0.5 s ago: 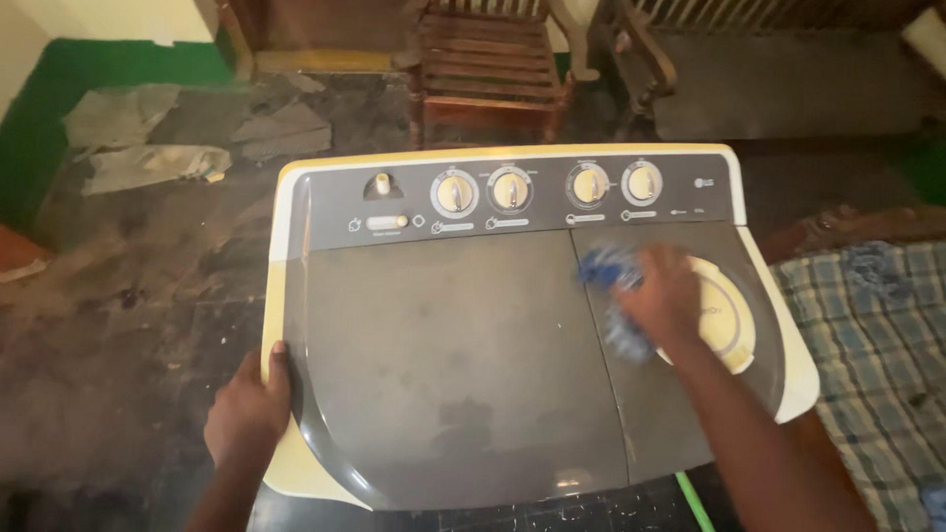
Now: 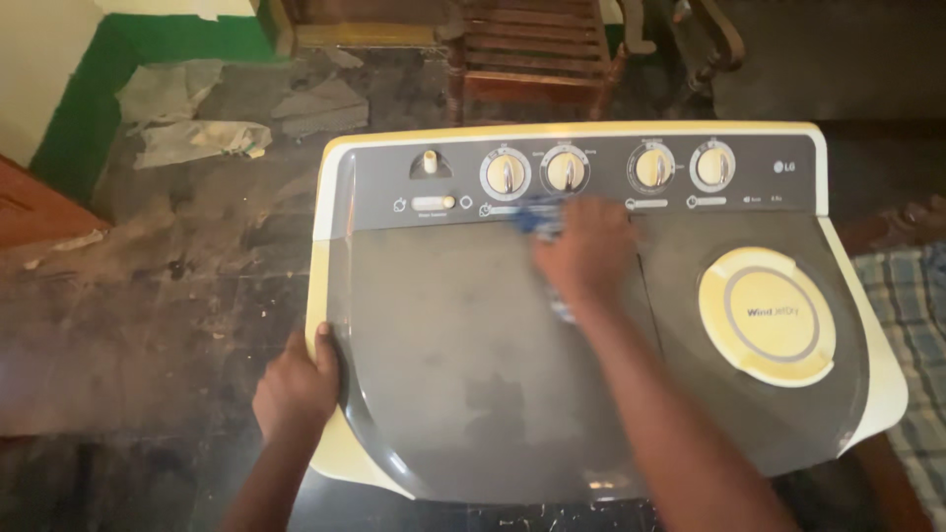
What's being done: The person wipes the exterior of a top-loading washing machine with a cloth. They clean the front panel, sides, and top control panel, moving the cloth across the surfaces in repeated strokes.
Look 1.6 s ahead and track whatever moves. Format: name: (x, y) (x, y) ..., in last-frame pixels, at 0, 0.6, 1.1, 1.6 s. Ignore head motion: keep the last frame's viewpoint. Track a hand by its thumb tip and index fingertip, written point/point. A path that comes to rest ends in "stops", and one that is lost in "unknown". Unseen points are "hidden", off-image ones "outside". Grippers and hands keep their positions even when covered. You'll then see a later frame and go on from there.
blue checkered cloth: (545, 236) (511, 366) (436, 237) (479, 402)
left hand: (321, 326)/(302, 332) (293, 318)/(311, 323) (300, 315)/(318, 323) (304, 319)/(310, 323)
right hand: (544, 234)/(569, 216) (522, 375)/(537, 341) (438, 251)/(454, 217) (489, 436)/(483, 398)

